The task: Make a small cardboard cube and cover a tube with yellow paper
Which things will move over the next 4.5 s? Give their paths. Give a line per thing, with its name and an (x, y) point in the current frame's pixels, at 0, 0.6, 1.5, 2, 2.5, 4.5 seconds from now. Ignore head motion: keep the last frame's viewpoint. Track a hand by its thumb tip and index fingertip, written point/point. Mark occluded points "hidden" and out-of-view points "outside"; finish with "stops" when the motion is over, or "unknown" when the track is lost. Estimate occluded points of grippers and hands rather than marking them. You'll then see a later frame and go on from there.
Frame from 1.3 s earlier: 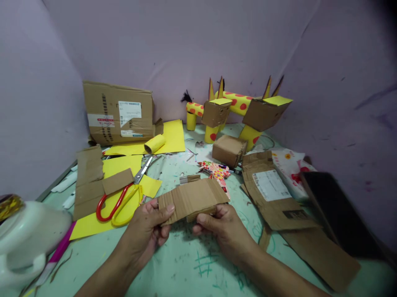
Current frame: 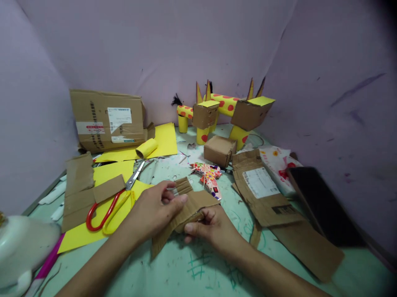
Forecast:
folded brown cardboard piece: (184, 212) (183, 204) (186, 200) (189, 201) (190, 201) (174, 202)
left hand: (184, 194)/(176, 188) (188, 199)/(180, 195) (190, 198)/(180, 194) (188, 200)/(182, 195) (188, 202)/(183, 196) (170, 203)/(175, 210)
right hand: (180, 229)/(182, 225) (184, 219)/(189, 219) (184, 221)/(191, 221) (185, 224)/(187, 221) (184, 226)/(182, 216) (212, 232)/(209, 222)

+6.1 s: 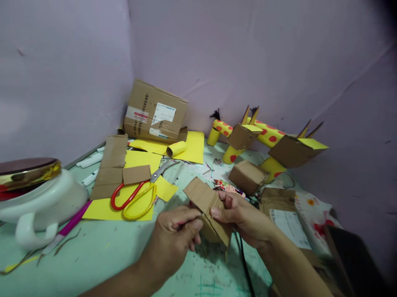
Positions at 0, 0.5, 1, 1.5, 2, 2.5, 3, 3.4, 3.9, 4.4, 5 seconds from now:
folded brown cardboard piece: (209, 210) (209, 209) (208, 210) (208, 210) (203, 198) (201, 191) (204, 205) (211, 208) (194, 220) (185, 225) (198, 223)
left hand: (204, 220)/(205, 237) (205, 221)/(203, 237) (207, 223)/(205, 238) (206, 224)/(207, 237) (199, 205)/(194, 213) (191, 198)/(187, 198) (194, 208)/(193, 206) (185, 208)/(189, 204) (172, 186)/(181, 191) (189, 189)/(191, 193) (187, 246)/(194, 196)
right hand: (209, 214)/(209, 205) (212, 217)/(203, 204) (211, 223)/(201, 205) (212, 222)/(206, 208) (223, 193)/(225, 167) (232, 191)/(211, 189) (225, 199)/(219, 191) (231, 197)/(222, 197) (232, 206)/(214, 205) (219, 217)/(213, 212) (211, 235)/(212, 240)

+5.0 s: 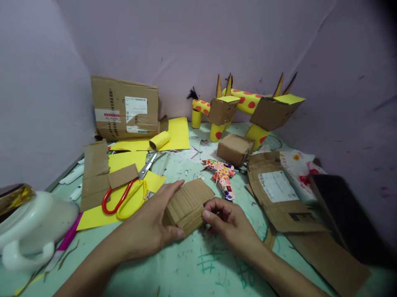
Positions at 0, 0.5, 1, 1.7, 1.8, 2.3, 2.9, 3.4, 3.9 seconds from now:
floral patterned hot glue gun: (221, 173) (221, 173) (221, 173) (221, 173) (221, 173) (221, 173) (222, 173) (237, 163) (247, 191)
right hand: (202, 213)/(205, 218) (200, 215)/(204, 218) (201, 212)/(203, 217) (201, 212)/(202, 216) (203, 211)/(203, 215) (222, 190)/(233, 201) (219, 187)/(233, 199) (237, 184)/(243, 195) (232, 219)/(229, 210)

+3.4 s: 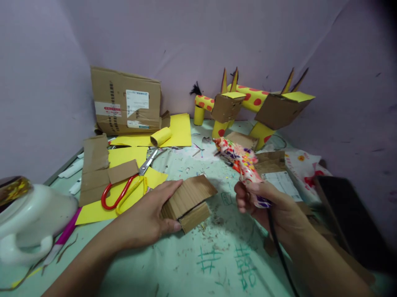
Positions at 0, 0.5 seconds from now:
floral patterned hot glue gun: (242, 161) (251, 191)
right hand: (241, 183)/(246, 195) (234, 219)/(231, 209)

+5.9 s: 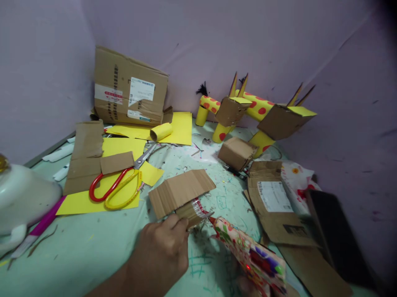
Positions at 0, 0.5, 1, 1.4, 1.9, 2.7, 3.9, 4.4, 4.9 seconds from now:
folded brown cardboard piece: (184, 196) (184, 196) (184, 195) (182, 193) (182, 191) (192, 195) (194, 197) stops
floral patterned hot glue gun: hidden hidden (263, 223) (235, 191) stops
left hand: (183, 228)/(191, 233) (184, 227)/(191, 230) (184, 225)/(187, 236) (181, 222)/(180, 236) (181, 218)/(176, 236) (195, 175)/(191, 167) (176, 214)/(197, 175) (177, 218)/(197, 178) (180, 220)/(199, 180)

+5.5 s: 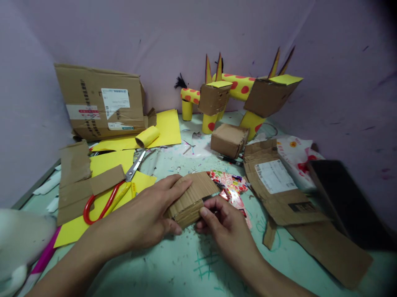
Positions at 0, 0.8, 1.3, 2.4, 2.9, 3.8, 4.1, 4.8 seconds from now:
folded brown cardboard piece: (192, 198) (192, 199) (192, 199) (194, 194) (197, 194) (191, 186) (207, 197) (196, 197)
left hand: (177, 226)/(193, 181) (179, 229)/(195, 182) (177, 231)/(193, 184) (195, 214)/(193, 186) (192, 211)/(187, 176) (193, 209)/(181, 156) (212, 229)/(200, 172) (193, 224)/(191, 171)
right hand: (199, 207)/(201, 213) (199, 206)/(201, 214) (199, 208)/(201, 215) (200, 207)/(202, 214) (200, 206)/(201, 213) (207, 223)/(212, 176) (216, 235)/(214, 178) (236, 182)/(221, 181)

